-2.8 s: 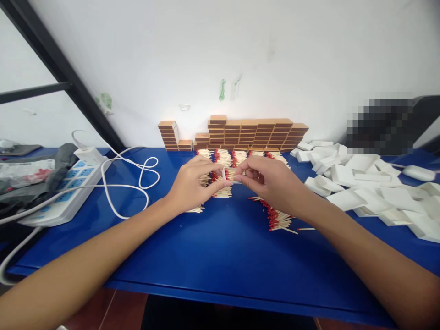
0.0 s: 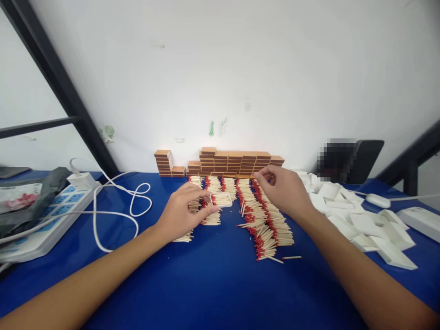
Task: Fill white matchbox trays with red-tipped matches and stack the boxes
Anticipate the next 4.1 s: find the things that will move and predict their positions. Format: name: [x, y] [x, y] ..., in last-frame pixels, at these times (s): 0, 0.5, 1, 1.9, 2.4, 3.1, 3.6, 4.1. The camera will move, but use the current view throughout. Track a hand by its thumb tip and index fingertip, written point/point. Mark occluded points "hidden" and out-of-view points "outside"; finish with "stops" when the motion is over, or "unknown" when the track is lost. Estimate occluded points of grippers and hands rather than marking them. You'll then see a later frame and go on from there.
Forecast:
white matchbox tray filled with matches: [221, 199] [219, 201] [211, 188] [216, 194] hidden hidden hidden hidden
orange-brown matchbox sleeve: [277, 159] [275, 157] [261, 162] [228, 191] [218, 199] [189, 167] [180, 163] [183, 161]
left hand: [218, 209]/[214, 199] [218, 212]/[214, 199] [210, 196]/[205, 189] [214, 202]/[211, 189] [223, 216]/[212, 199] [187, 176]/[185, 168] [174, 165]/[178, 164] [178, 168]/[190, 167]
right hand: [254, 174]/[258, 181] [278, 153]/[282, 161] [270, 153]/[273, 168] [234, 184]/[240, 201] [223, 203]/[210, 199] [237, 187]/[235, 177] [231, 193]/[230, 192] [230, 194]/[230, 197]

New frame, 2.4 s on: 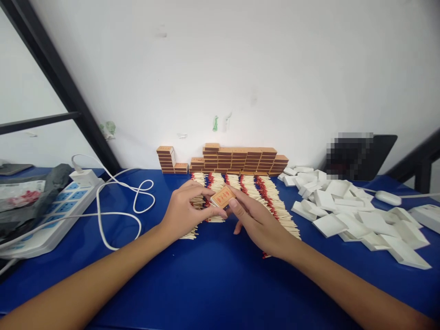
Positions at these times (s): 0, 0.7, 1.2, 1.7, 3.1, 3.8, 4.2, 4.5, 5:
orange-brown matchbox sleeve: [223, 196] [193, 163] [183, 158] [185, 156] [184, 164] stops
white matchbox tray: hidden hidden hidden hidden [231, 192] [223, 196] [227, 199] [228, 201] [229, 206]
left hand: [228, 213]/[216, 196] [190, 172]/[187, 163] [176, 161]/[180, 160] [181, 164]/[192, 163] [224, 208]/[219, 180] [223, 205]/[215, 194] [226, 209]/[219, 197] [229, 213]/[221, 200] [230, 216]/[223, 204]
right hand: [228, 200]/[214, 195] [243, 183]/[240, 173] [236, 190]/[234, 189] [235, 191]/[234, 194] [242, 198]/[240, 201] [266, 217]/[270, 218] [287, 259]/[284, 250] [287, 254]/[287, 253] [292, 246]/[289, 249]

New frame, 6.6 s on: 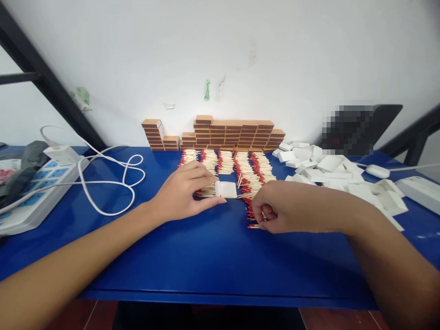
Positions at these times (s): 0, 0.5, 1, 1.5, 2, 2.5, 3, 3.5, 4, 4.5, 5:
white matchbox tray: [226, 190] [225, 190] [230, 194] [226, 195] [228, 195] [226, 182] [224, 188] [215, 168] [216, 172] [217, 175] [219, 174]
left hand: [226, 203]/[221, 186] [227, 206]/[224, 184] [222, 194]/[221, 187] [216, 190]/[221, 187] [216, 189]/[221, 186] [218, 192]/[221, 174] [220, 198]/[224, 176] [215, 179]/[211, 164] [215, 180]/[211, 167] [216, 183]/[214, 169] [217, 185]/[215, 170]
right hand: [272, 223]/[275, 228] [232, 192]/[233, 198] [238, 189]/[240, 188] [229, 202]/[234, 196] [227, 202]/[231, 205] [242, 194]/[239, 195] [241, 190]/[236, 193] [238, 186]/[233, 187] [248, 198]/[251, 204] [242, 198]/[245, 204] [233, 200]/[237, 203]

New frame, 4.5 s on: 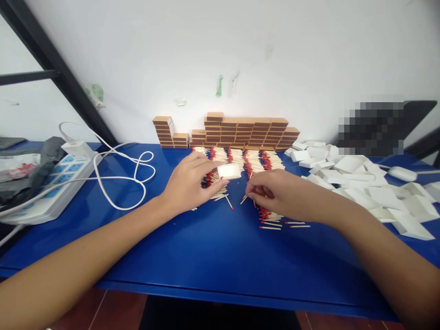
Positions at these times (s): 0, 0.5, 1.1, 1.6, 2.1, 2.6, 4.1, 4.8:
white matchbox tray: [229, 171] [231, 171] [227, 167] [228, 166] [229, 171] [226, 169] [230, 174] [233, 181]
small bunch of red-tipped matches: hidden hidden hidden hidden [226, 207] [228, 208] [228, 210] [234, 186]
left hand: [228, 180]/[226, 165] [229, 182]/[227, 166] [227, 175]/[223, 163] [228, 177]/[223, 164] [228, 179]/[225, 166] [226, 175]/[222, 165] [227, 182]/[226, 166] [234, 193]/[233, 176]
right hand: [254, 196]/[256, 202] [244, 197]/[248, 201] [238, 196]/[231, 197] [234, 201]/[229, 204] [234, 205]/[230, 205] [230, 196]/[230, 201] [231, 205]/[239, 210] [240, 181]/[245, 183]

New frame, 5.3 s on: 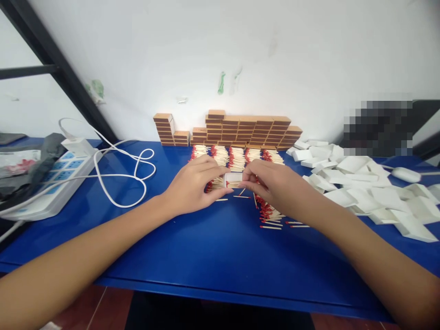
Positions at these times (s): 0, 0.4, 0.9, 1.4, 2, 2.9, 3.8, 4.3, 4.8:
white matchbox tray: [234, 180] [233, 182] [234, 178] [227, 165] [225, 160] [228, 170] [231, 174] [224, 162] [223, 164]
left hand: [233, 192]/[233, 174] [235, 192]/[234, 175] [233, 190]/[231, 172] [226, 175]/[223, 160] [225, 171]/[220, 156] [228, 181]/[223, 166] [231, 185]/[228, 169] [224, 171]/[219, 157] [223, 171]/[219, 159]
right hand: [243, 183]/[248, 186] [241, 182]/[247, 185] [246, 178]/[249, 179] [239, 194]/[237, 196] [226, 201]/[223, 202] [244, 174]/[245, 178] [241, 174]/[241, 177] [223, 203]/[223, 202] [231, 199]/[232, 205]

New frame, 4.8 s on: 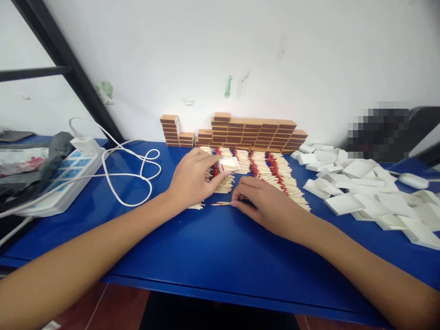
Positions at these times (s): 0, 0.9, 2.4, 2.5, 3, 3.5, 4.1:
white matchbox tray: [229, 165] [231, 165] [232, 166] [231, 168] [231, 169] [240, 178] [240, 181]
small bunch of red-tipped matches: [223, 204] [224, 206] [222, 207] [221, 207] [224, 209] [241, 179] [241, 181]
left hand: [229, 172]/[225, 159] [231, 175]/[226, 160] [231, 175]/[226, 161] [231, 175]/[227, 162] [232, 177]/[227, 165] [241, 191]/[239, 172] [240, 192]/[240, 175]
right hand: [236, 200]/[237, 205] [235, 204]/[241, 209] [228, 204]/[231, 205] [223, 210]/[228, 207] [230, 204]/[235, 210] [248, 176]/[250, 181] [247, 179]/[247, 181]

